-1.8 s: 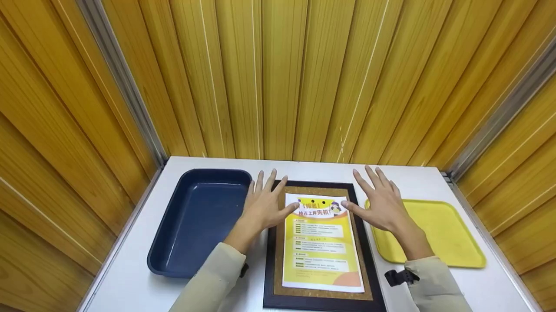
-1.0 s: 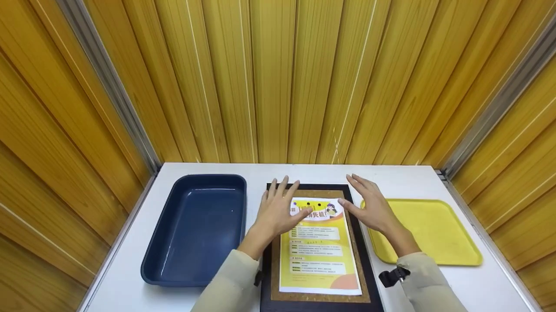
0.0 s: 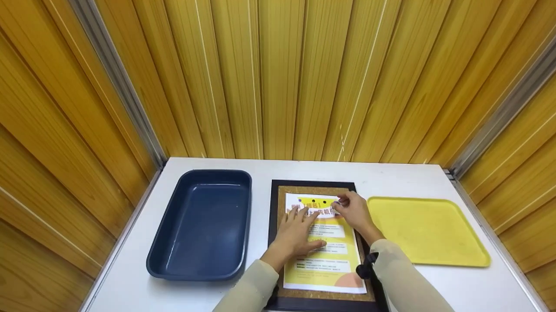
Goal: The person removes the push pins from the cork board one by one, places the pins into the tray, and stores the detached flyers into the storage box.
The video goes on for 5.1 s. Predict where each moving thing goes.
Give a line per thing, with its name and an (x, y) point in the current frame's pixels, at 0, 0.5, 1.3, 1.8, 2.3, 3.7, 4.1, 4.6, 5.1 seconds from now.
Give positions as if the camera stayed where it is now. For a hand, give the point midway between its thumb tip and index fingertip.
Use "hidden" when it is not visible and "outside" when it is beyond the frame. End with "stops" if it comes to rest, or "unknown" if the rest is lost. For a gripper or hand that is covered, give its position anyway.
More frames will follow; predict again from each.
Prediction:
dark push pin: (334, 203) (335, 202) (335, 202) (335, 203) (335, 203) (334, 204) (353, 198) (380, 211) (378, 217)
right hand: (339, 204) (340, 206) (341, 204) (341, 204) (342, 205) (342, 205) (358, 201) (384, 214) (384, 220)

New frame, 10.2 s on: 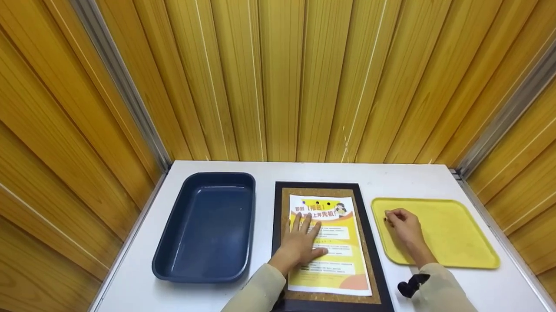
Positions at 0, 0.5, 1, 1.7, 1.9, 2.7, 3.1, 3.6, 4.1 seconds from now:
right hand: (392, 215) (381, 207) (340, 204) (335, 206) stops

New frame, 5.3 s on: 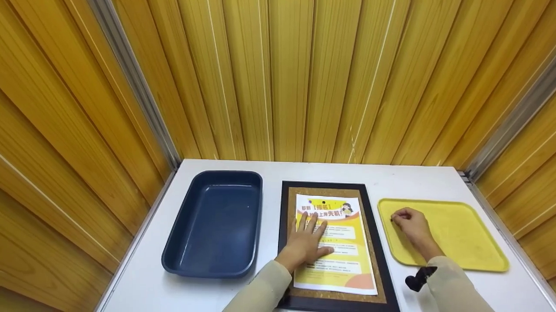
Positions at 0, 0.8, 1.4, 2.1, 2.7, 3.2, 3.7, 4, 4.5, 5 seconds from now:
right hand: (397, 220) (384, 210) (336, 207) (329, 204) stops

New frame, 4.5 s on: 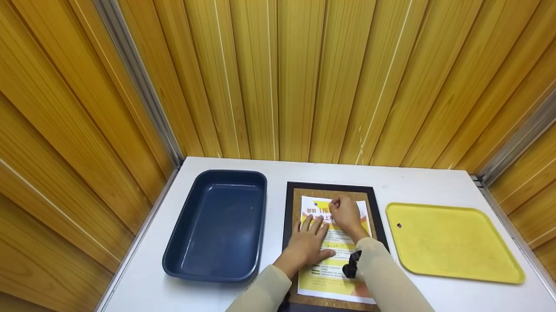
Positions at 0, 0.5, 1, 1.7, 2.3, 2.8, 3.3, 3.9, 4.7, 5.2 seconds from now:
dark push pin: (331, 205) (331, 205) (330, 205) (331, 205) (331, 206) (329, 208) (352, 209) (399, 215) (405, 223) (404, 222)
right hand: (336, 207) (337, 207) (336, 207) (336, 208) (336, 209) (334, 212) (357, 212) (404, 218) (411, 225) (410, 224)

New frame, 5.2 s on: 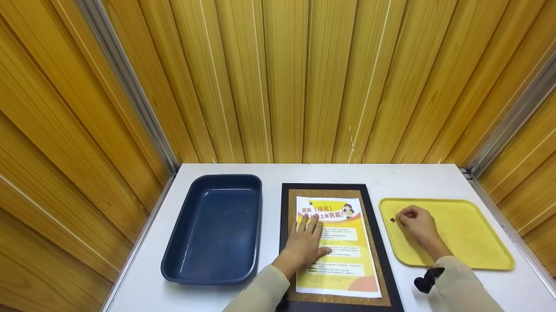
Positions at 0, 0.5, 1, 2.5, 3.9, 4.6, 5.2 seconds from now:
right hand: (403, 218) (382, 204) (336, 202) (317, 205) stops

